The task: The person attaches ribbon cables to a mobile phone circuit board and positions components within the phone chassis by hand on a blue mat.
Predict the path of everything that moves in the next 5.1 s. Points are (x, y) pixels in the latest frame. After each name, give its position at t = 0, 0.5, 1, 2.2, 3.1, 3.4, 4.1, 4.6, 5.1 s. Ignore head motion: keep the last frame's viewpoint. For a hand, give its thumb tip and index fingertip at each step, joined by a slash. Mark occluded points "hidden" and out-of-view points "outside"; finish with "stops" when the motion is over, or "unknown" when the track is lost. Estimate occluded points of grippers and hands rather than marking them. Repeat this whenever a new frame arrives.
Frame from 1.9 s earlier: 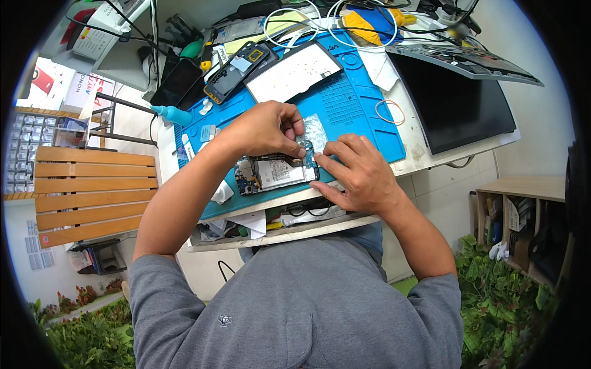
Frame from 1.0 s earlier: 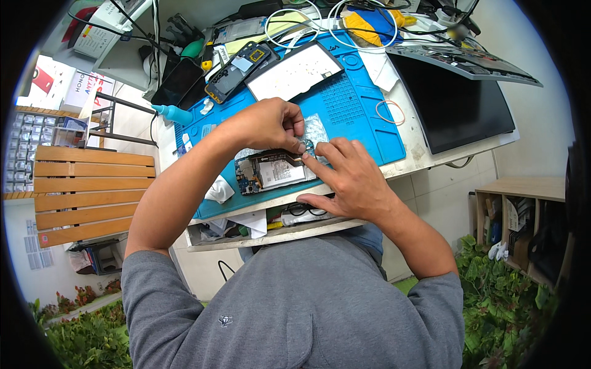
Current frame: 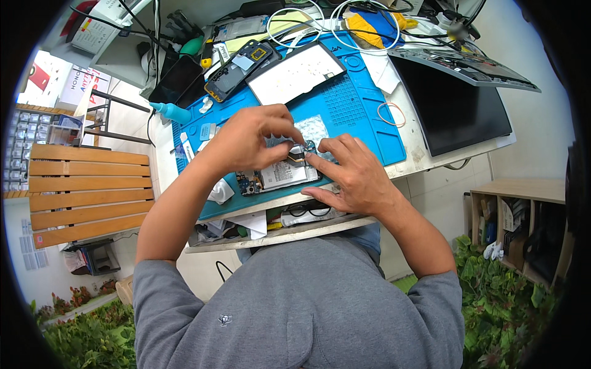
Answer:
left hand: (285, 149)/(293, 140) (278, 166)/(301, 158) (279, 166)/(301, 157) (283, 169)/(302, 161) (286, 174)/(304, 164) (287, 176)/(304, 166) (289, 176)/(301, 168) (278, 178)/(300, 165) (287, 169)/(304, 157)
right hand: (307, 193)/(311, 158) (312, 192)/(312, 163) (312, 199)/(310, 165) (319, 195)/(312, 162) (318, 193)/(317, 165) (318, 191)/(318, 165) (316, 189)/(314, 164) (318, 192)/(318, 166) (322, 192)/(320, 165)

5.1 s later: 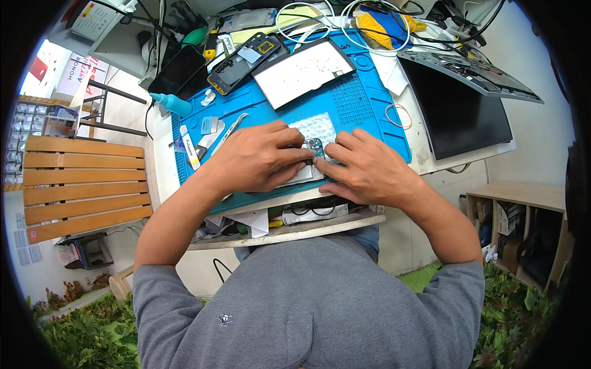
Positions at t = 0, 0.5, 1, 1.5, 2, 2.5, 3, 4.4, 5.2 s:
left hand: (291, 166)/(309, 155) (295, 165)/(308, 155) (287, 171)/(311, 161) (288, 174)/(308, 164) (288, 174)/(306, 165) (289, 177)/(308, 164) (296, 173)/(308, 162) (295, 174)/(308, 164) (289, 165)/(299, 140)

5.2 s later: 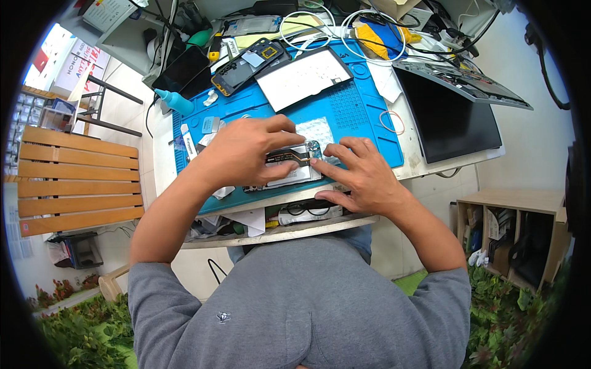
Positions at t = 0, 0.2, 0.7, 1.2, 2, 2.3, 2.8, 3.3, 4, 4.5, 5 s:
black and orange ribbon cable: (283, 154) (281, 153) (281, 152) (272, 156) (270, 157) (271, 157) (273, 158) (272, 159) (275, 157) (286, 155) (283, 155)
left hand: (288, 165)/(298, 143) (265, 168)/(273, 140) (245, 172)/(251, 147) (247, 183)/(252, 164) (261, 177)/(263, 166) (263, 182)/(265, 169) (263, 182)/(265, 168) (264, 185)/(265, 172) (265, 179)/(267, 167) (258, 175)/(260, 167) (258, 175)/(263, 166)
right hand: (319, 197)/(316, 162) (316, 192)/(312, 158) (312, 179)/(305, 154) (285, 183)/(277, 161) (282, 185)/(274, 163) (282, 186)/(274, 164) (282, 187)/(274, 165) (283, 188)/(275, 166) (286, 185)/(277, 163) (349, 159)/(321, 152) (317, 181)/(301, 160)

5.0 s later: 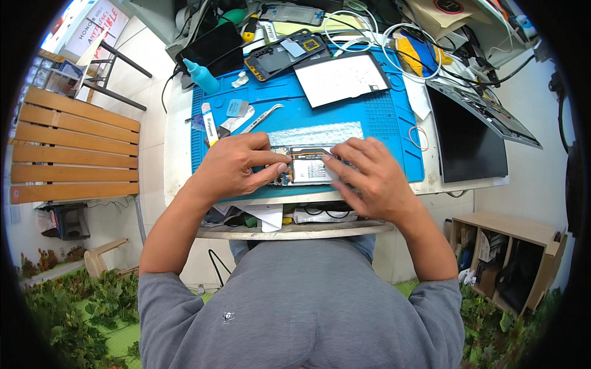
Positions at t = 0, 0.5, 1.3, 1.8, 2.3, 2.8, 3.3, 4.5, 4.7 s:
black and orange ribbon cable: (310, 153) (296, 155) (300, 153) (298, 152) (304, 153) (307, 151) (301, 148) stops
left hand: (282, 170)/(287, 161) (283, 166)/(285, 158) (281, 166)/(287, 157) (282, 164)/(289, 156) (272, 177)/(278, 165) (279, 173)/(287, 164) stops
right hand: (341, 184)/(329, 161) (293, 211)/(298, 164) (300, 205)/(301, 165) (307, 199)/(301, 165) (310, 182)/(306, 142) (304, 197)/(298, 159) (299, 202)/(295, 165) stops

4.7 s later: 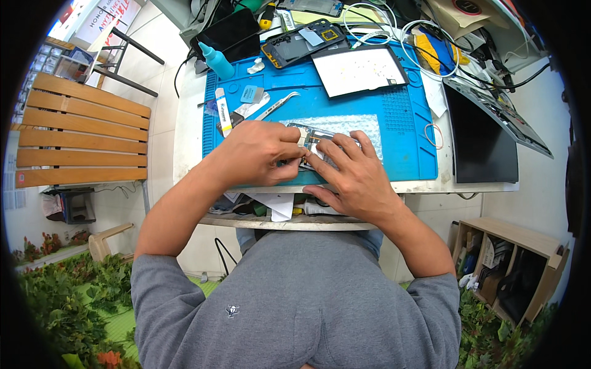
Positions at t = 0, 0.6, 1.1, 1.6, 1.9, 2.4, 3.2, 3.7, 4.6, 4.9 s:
black and orange ribbon cable: (319, 137) (320, 137) (320, 138) (320, 138) (321, 138) (323, 138) (323, 140) (323, 138) (329, 140) (332, 142)
left hand: (292, 162)/(302, 154) (283, 160)/(299, 153) (285, 162)/(302, 154) (287, 160)/(298, 157) (282, 159)/(296, 153) (282, 162)/(298, 157) (292, 161)/(295, 159) (273, 155)/(287, 144) (288, 158)/(302, 152) (289, 159)/(300, 153)
right hand: (309, 190)/(310, 155) (310, 190)/(311, 156) (308, 191)/(311, 157) (308, 190)/(311, 157) (309, 191)/(311, 158) (309, 191)/(311, 158) (309, 190)/(311, 157) (310, 193)/(312, 159) (337, 188)/(346, 157) (364, 190)/(374, 164)

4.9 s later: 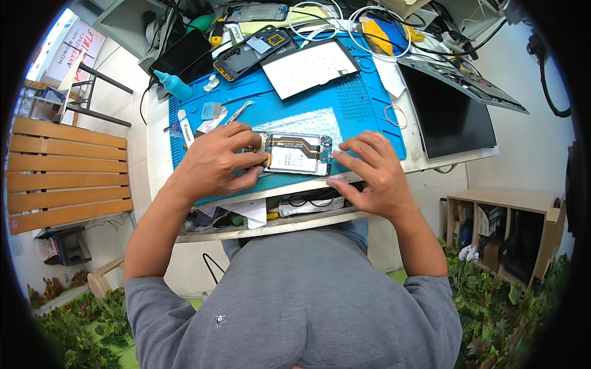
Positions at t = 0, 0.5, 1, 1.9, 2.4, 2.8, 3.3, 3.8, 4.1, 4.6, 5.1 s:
left hand: (255, 166)/(264, 158) (255, 166)/(262, 158) (249, 165)/(259, 152) (240, 158)/(251, 139) (257, 146)/(262, 136) (260, 145)/(261, 138) (262, 146)/(262, 138) (258, 146)/(258, 137) (257, 149)/(260, 138) stops
right hand: (333, 184)/(338, 156) (318, 195)/(324, 160) (321, 193)/(323, 159) (327, 184)/(326, 152) (324, 175)/(328, 141) (323, 176)/(325, 138) (322, 174)/(325, 138) (330, 179)/(328, 141) (333, 177)/(329, 142) stops

